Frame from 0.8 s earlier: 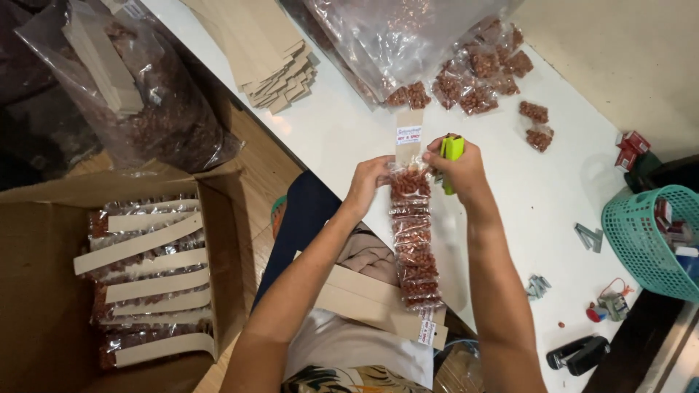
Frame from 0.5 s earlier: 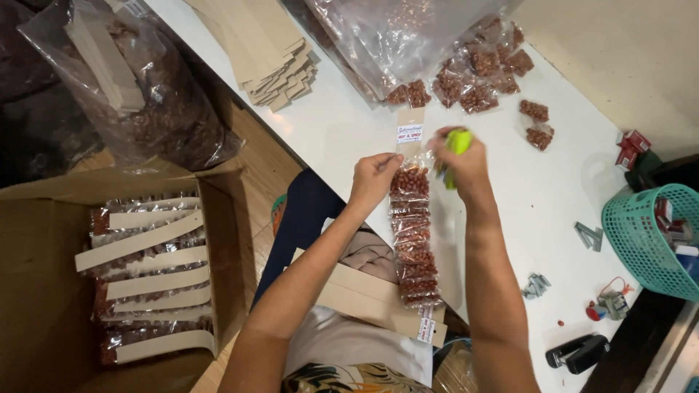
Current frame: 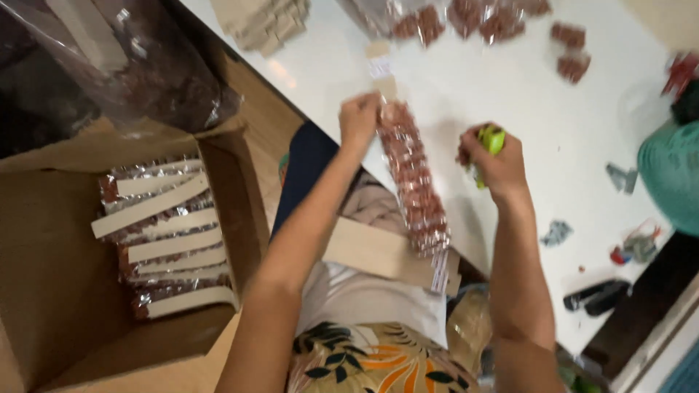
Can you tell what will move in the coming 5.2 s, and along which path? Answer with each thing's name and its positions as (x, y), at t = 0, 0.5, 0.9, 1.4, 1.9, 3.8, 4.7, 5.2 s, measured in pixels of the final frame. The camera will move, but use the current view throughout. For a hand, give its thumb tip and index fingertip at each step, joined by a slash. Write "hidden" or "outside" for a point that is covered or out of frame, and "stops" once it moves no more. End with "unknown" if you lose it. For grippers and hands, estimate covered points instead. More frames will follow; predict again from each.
lime green stapler: (488, 150) (442, 250) (427, 226) (417, 189) (471, 102) (515, 196) outside outside
cardboard strip filled with peanut packets: (407, 158) (404, 154) (402, 148) (402, 148) (422, 170) (114, 172) hidden hidden
bunch of peanut packets: (491, 15) (491, 15) (491, 15) (491, 15) (491, 15) hidden outside outside
left hand: (377, 92)/(384, 103) (376, 89)/(381, 93) (377, 89)/(385, 96) (380, 92)/(383, 96) (403, 102)/(408, 103) (96, 188)/(93, 171) (342, 260)/(348, 236) unknown
right hand: (460, 136)/(463, 141) (435, 255)/(435, 226) (424, 232)/(430, 198) (414, 196)/(416, 169) (437, 100)/(448, 88) (532, 162)/(522, 169) (488, 14)/outside outside

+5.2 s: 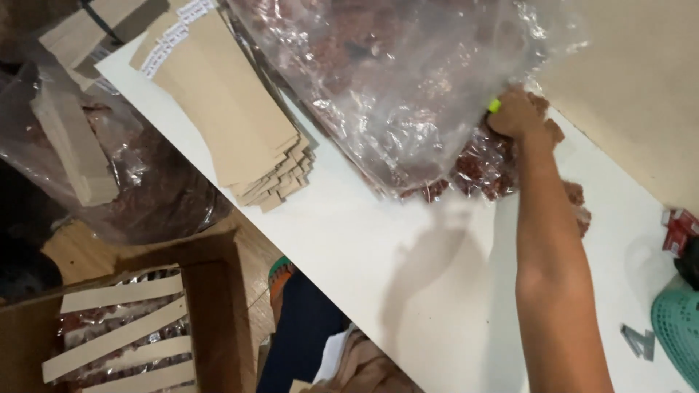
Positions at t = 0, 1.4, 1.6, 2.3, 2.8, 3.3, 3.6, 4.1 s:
lime green stapler: (495, 106) (510, 361) (513, 369) (535, 371) (518, 349) (467, 303) (427, 270) (458, 303)
long cardboard strip: hidden (424, 196) (462, 223) (496, 242) (530, 247) (459, 220) (344, 194) (401, 199)
small peanut packet: hidden (460, 357) (452, 382) (460, 378) (468, 371) (423, 347) (374, 314) (398, 344)
small peanut packet: hidden hidden hidden (466, 286) (466, 286) (456, 262) (452, 251) (417, 337)
bunch of peanut packets: (509, 147) (535, 300) stops
right hand: (501, 117)/(500, 90) (472, 362)/(477, 349) (472, 369)/(478, 357) (536, 343)/(517, 344) (552, 320)/(521, 304) (463, 277)/(464, 281) (423, 278)/(434, 261) (424, 308)/(436, 295)

